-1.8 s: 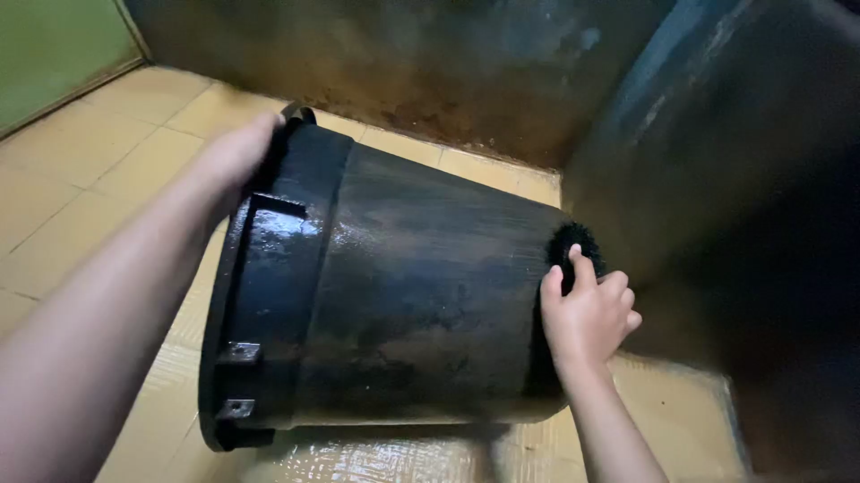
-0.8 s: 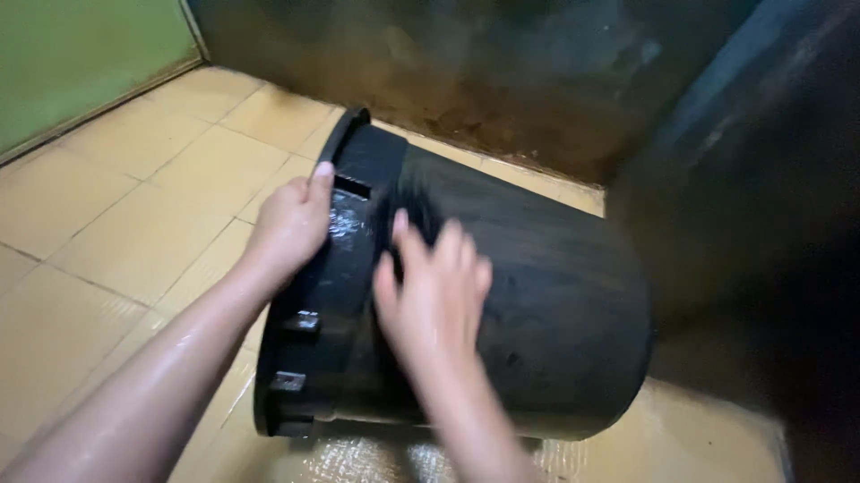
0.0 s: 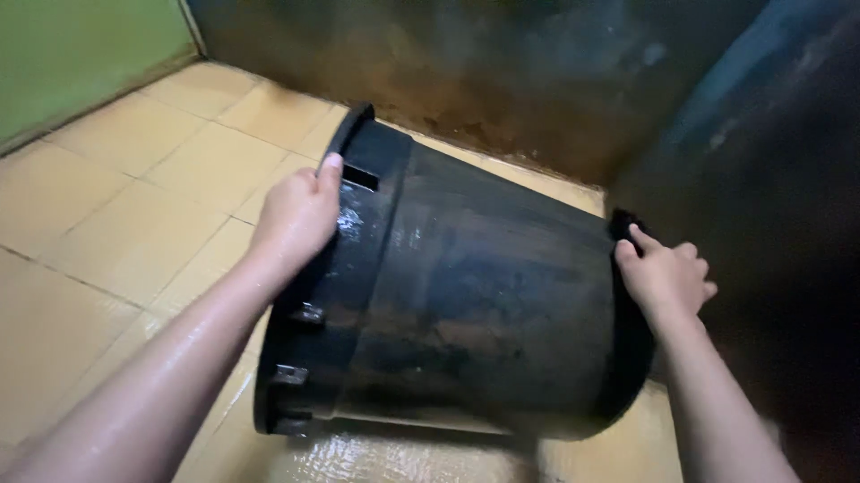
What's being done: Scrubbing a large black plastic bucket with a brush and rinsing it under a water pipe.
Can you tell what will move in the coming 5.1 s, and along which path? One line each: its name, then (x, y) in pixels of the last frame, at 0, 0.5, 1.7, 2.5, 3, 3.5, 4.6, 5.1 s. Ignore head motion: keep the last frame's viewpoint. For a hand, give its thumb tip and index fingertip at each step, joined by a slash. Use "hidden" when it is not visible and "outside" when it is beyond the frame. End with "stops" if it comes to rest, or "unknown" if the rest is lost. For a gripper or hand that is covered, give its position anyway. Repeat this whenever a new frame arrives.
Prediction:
large black plastic bucket: (450, 288) (445, 291) (431, 284) (454, 267) (456, 272) (467, 335) (470, 334) (456, 312)
black scrub brush: (629, 235) (502, 234) (660, 308) (504, 243) (657, 274) (661, 290) (564, 295) (687, 465)
left hand: (333, 157)/(326, 196) (330, 154)/(323, 189) (331, 139)/(312, 174) (347, 139)/(326, 178) (331, 152)/(325, 177) (342, 178)/(343, 232) (366, 183)/(336, 194) (411, 213)/(358, 185)
right hand: (627, 246)/(639, 230) (488, 262)/(503, 226) (643, 331)/(663, 308) (482, 270)/(501, 238) (644, 288)/(665, 274) (652, 297)/(671, 287) (549, 328)/(561, 286) (679, 461)/(704, 455)

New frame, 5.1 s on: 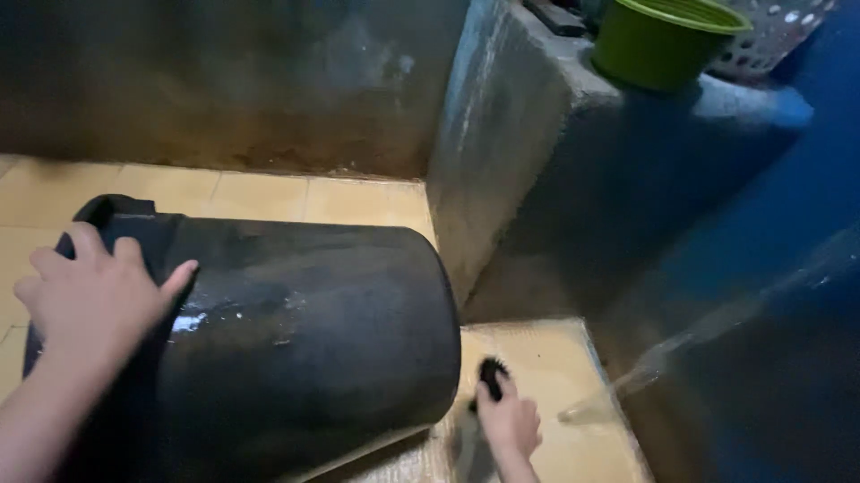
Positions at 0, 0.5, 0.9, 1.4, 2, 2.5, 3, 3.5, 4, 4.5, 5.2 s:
large black plastic bucket: (262, 342) (269, 342) (270, 333) (419, 360) (572, 385) (588, 380) (601, 398) (654, 414) (670, 429) (695, 359) (695, 359)
left hand: (180, 273)/(110, 266) (142, 275)/(86, 282) (101, 288)/(80, 309) (271, 280)/(255, 295) (474, 284)/(456, 296) (478, 277)/(459, 294) (488, 318)/(471, 330) (525, 405)/(515, 381) (616, 310)/(591, 253) (747, 295)/(769, 314) (771, 275)/(733, 294)
right hand: (483, 380)/(503, 367) (576, 232)/(571, 230) (452, 309)/(447, 326) (585, 328)/(574, 353) (702, 382)/(715, 398) (710, 350)/(708, 353) (749, 395)/(716, 404) (752, 356)/(736, 368) (741, 340)/(714, 330) (743, 314)/(728, 303) (767, 273)/(760, 267)

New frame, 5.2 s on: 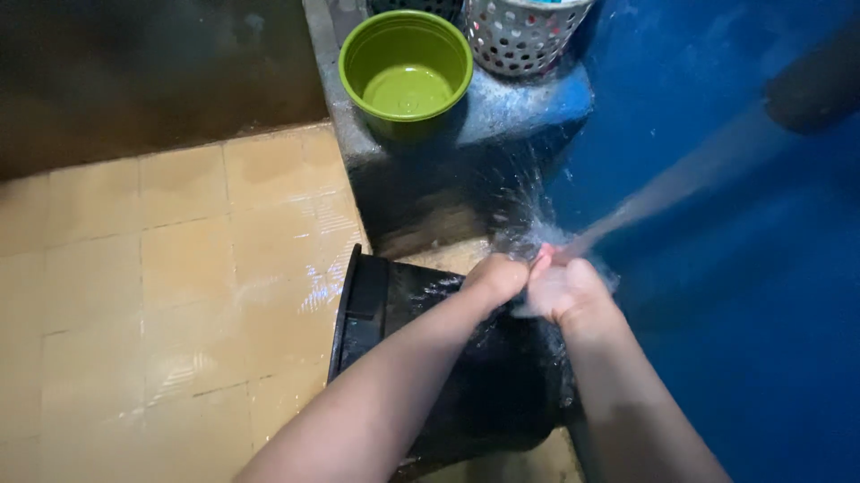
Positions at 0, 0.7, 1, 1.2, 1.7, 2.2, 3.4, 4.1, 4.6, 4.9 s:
large black plastic bucket: (457, 356) (457, 356) (457, 356) (457, 356) (457, 356) (457, 356) (427, 361) (426, 367) (428, 368) (437, 351)
left hand: (541, 262)/(521, 276) (554, 283)/(542, 303) (469, 324)/(466, 306) (520, 325)/(517, 311) (574, 290)/(570, 290) (412, 317)/(388, 311) (337, 325)/(339, 354) (355, 308)/(362, 342) (321, 381)/(328, 388) (341, 291)/(343, 314)
right hand: (556, 247)/(549, 244) (592, 262)/(587, 263) (603, 266)/(591, 262) (608, 283)/(593, 269) (606, 239)/(595, 239) (589, 305)/(580, 306) (576, 390)/(570, 398) (514, 402)/(512, 415) (555, 346)/(556, 354) (577, 359)/(586, 370)

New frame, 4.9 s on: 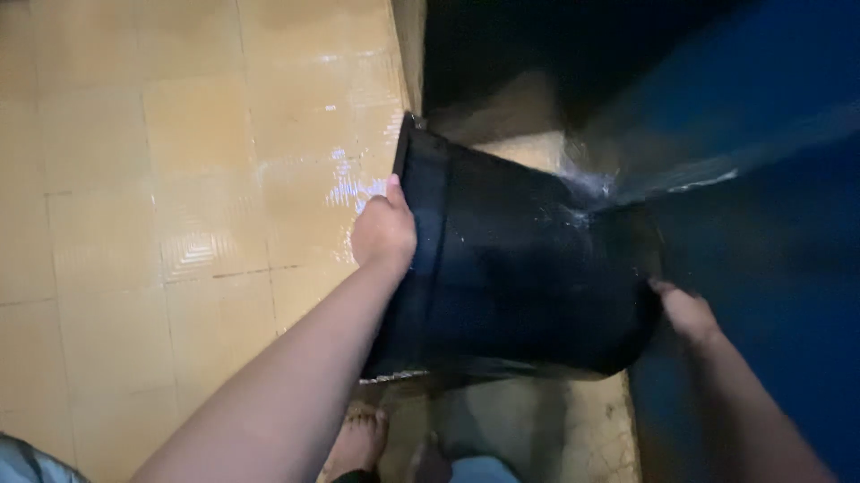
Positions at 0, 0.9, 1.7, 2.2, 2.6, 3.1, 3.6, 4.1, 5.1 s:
large black plastic bucket: (511, 262) (515, 278) (520, 280) (506, 312) (520, 283) (349, 372) (143, 346) (128, 347) (198, 324)
left hand: (388, 183)/(386, 214) (376, 267)/(371, 297) (368, 249)/(367, 282) (369, 297)/(370, 306) (396, 194)/(393, 219) (213, 258)/(214, 296) outside outside outside
right hand: (653, 280)/(654, 292) (680, 296)/(676, 313) (697, 323)/(663, 336) (661, 297)/(657, 299) (667, 328)/(647, 325) (548, 343)/(541, 358) (368, 257)/(378, 256) (324, 202)/(333, 208) (370, 147)/(367, 135)

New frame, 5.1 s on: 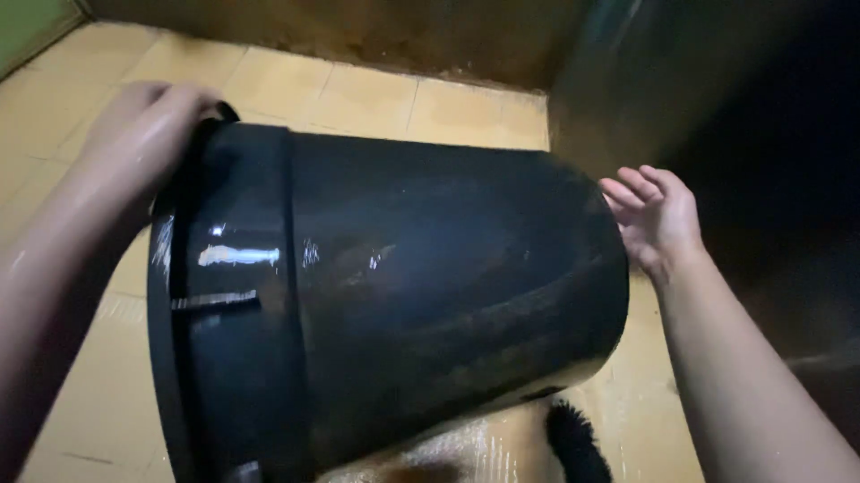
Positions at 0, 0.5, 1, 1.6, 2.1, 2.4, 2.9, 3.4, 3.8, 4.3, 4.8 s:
large black plastic bucket: (383, 295) (376, 276) (369, 243) (367, 240) (365, 248) (361, 252) (360, 252) (370, 244) (363, 241) (350, 230) (346, 228)
black scrub brush: (578, 444) (567, 482) (561, 385) (429, 221) (387, 234) (344, 223) (414, 174) (456, 165) (231, 222) (439, 197) (204, 173)
left hand: (206, 97)/(201, 111) (220, 143)/(212, 134) (179, 138)/(167, 118) (208, 143)/(179, 119) (203, 131)/(185, 115) (208, 127)/(185, 112) (205, 130)/(185, 118) (206, 131)/(187, 118) (197, 107)/(179, 99) (207, 271)/(203, 268) (179, 171)/(175, 186)
right hand: (650, 168)/(627, 168) (553, 475)/(590, 438) (568, 358)/(598, 355) (513, 199)/(535, 173) (461, 229)/(468, 194) (386, 221)/(416, 204) (485, 169)/(501, 144) (524, 164)/(539, 144) (292, 244)/(302, 197) (495, 189)/(520, 160) (234, 203)/(253, 164)

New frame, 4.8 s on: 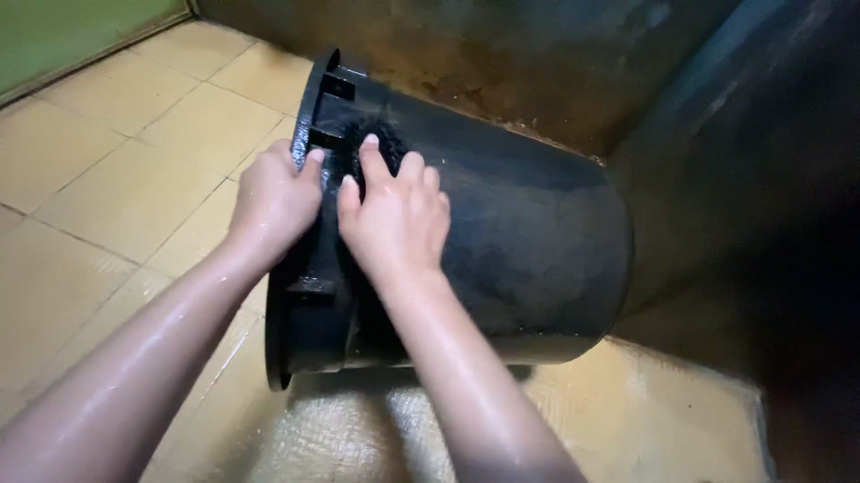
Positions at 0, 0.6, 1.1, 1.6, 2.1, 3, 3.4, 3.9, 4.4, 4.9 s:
large black plastic bucket: (450, 235) (441, 228) (434, 235) (435, 232) (453, 233) (446, 281) (448, 285) (438, 283) (441, 263) (453, 262)
black scrub brush: (374, 157) (429, 174) (553, 193) (598, 218) (636, 231) (634, 235) (439, 225) (611, 269) (643, 269) (405, 210)
left hand: (320, 150)/(307, 163) (315, 147)/(303, 163) (319, 146)/(304, 157) (322, 144)/(307, 160) (320, 149)/(308, 162) (328, 153)/(310, 168) (338, 145)/(313, 154) (339, 139)/(309, 146) (343, 102)/(318, 123) (322, 168)/(314, 203)
right hand: (365, 189)/(388, 157) (427, 194)/(450, 161) (534, 202)/(555, 189) (577, 239)/(599, 211) (622, 249)/(649, 220) (619, 244)/(630, 234) (410, 255)/(434, 226) (600, 273)/(625, 251) (626, 286)/(645, 262) (402, 236)/(411, 193)

